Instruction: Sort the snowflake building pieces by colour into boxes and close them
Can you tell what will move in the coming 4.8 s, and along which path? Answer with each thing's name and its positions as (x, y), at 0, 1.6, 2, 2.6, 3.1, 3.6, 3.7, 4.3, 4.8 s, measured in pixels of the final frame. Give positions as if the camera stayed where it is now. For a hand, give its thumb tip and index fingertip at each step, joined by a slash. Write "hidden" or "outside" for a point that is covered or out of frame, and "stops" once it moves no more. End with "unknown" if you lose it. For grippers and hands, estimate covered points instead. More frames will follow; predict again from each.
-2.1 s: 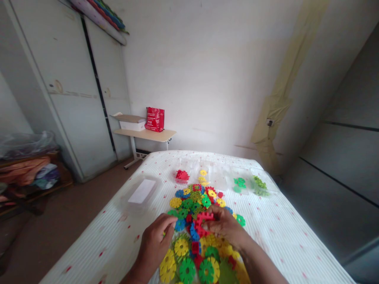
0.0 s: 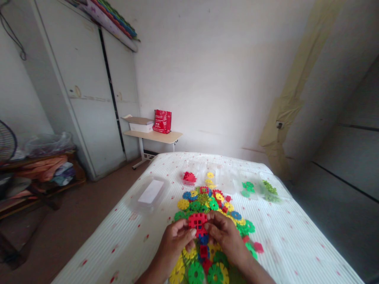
red square lattice piece: (198, 223) (192, 171) (191, 173) (191, 173) (191, 173) (191, 173) (191, 173) hidden hidden
lime green square lattice piece: hidden (208, 219) (208, 219) (208, 219) (208, 219) (209, 217) (210, 205) (206, 198) (202, 196)
left hand: (197, 230)/(196, 229) (194, 165)/(191, 162) (191, 174)/(193, 177) (178, 217)/(185, 216) stops

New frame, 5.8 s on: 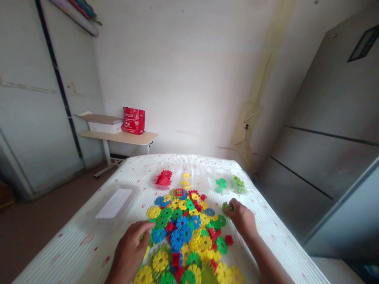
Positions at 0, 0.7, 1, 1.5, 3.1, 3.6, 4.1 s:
lime green square lattice piece: (226, 208) (226, 208) (226, 208) (228, 209) (238, 178) stops
right hand: (228, 208)/(231, 210) (226, 206)/(230, 210) (226, 207)/(230, 209) (230, 210)/(232, 212) (242, 175)/(241, 176) (238, 174)/(235, 174) (211, 201)/(207, 204)

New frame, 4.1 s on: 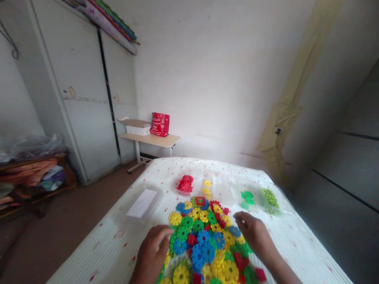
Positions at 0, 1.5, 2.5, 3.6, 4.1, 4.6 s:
right hand: (238, 219)/(233, 221) (215, 241)/(205, 226) outside outside outside outside

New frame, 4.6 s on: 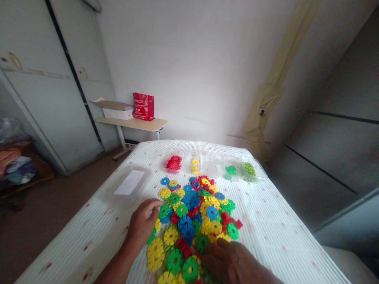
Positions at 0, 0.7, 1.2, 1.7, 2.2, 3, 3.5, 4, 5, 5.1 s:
lime green square lattice piece: (210, 274) (245, 186) (251, 169) stops
red building piece: hidden hidden hidden hidden hidden hidden (194, 186) (196, 192) (200, 205) (200, 205)
right hand: (210, 272)/(198, 263) (247, 195)/(242, 183) (261, 163)/(263, 162) (242, 172)/(239, 174) (235, 197)/(232, 198) (225, 192)/(222, 194) (201, 184)/(197, 183) (211, 185)/(207, 186) (208, 207)/(203, 206) (207, 207)/(203, 206)

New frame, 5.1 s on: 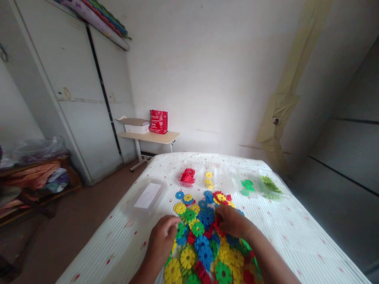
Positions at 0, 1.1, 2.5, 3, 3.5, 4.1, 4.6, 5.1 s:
red building piece: (217, 223) (190, 227) (189, 176) (189, 177) hidden hidden hidden hidden
small red connector piece: hidden (226, 206) (226, 206) (226, 206) (227, 204) (227, 202) (200, 223) (190, 232)
left hand: (174, 224)/(180, 222) (186, 230)/(186, 215) (185, 164)/(184, 162) (177, 213)/(180, 212) (172, 220)/(176, 219) (176, 223)/(181, 221) (187, 233)/(191, 219) (189, 236)/(193, 228)
right hand: (225, 226)/(221, 225) (198, 229)/(194, 216) (260, 224)/(258, 225) (253, 219)/(251, 223) (227, 206)/(226, 200) (228, 203)/(227, 202) (204, 226)/(201, 228) (194, 229)/(202, 225)

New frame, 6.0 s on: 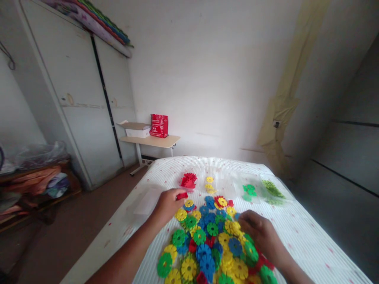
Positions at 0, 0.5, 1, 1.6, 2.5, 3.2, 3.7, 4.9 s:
small red connector piece: (182, 196) (192, 180) hidden hidden hidden hidden hidden hidden
red toothed ring piece: (221, 203) (221, 203) (221, 203) (219, 202) (219, 206) (215, 236) (211, 240) (190, 181)
yellow snowflake disc: (222, 202) (222, 202) (222, 202) (222, 201) (221, 205) (219, 236) (223, 230) (222, 236)
left hand: (184, 200)/(187, 194) (189, 180)/(191, 176) (189, 209)/(193, 205) (191, 211)/(195, 208) (199, 211)/(201, 214) (204, 232)/(207, 229) (205, 235)/(203, 232) (184, 174)/(185, 174)
right hand: (240, 222)/(241, 228) (256, 225)/(255, 231) (234, 208)/(227, 202) (222, 209)/(223, 202) (226, 209)/(225, 208) (224, 237)/(232, 247) (223, 234)/(230, 244) (224, 238)/(228, 245)

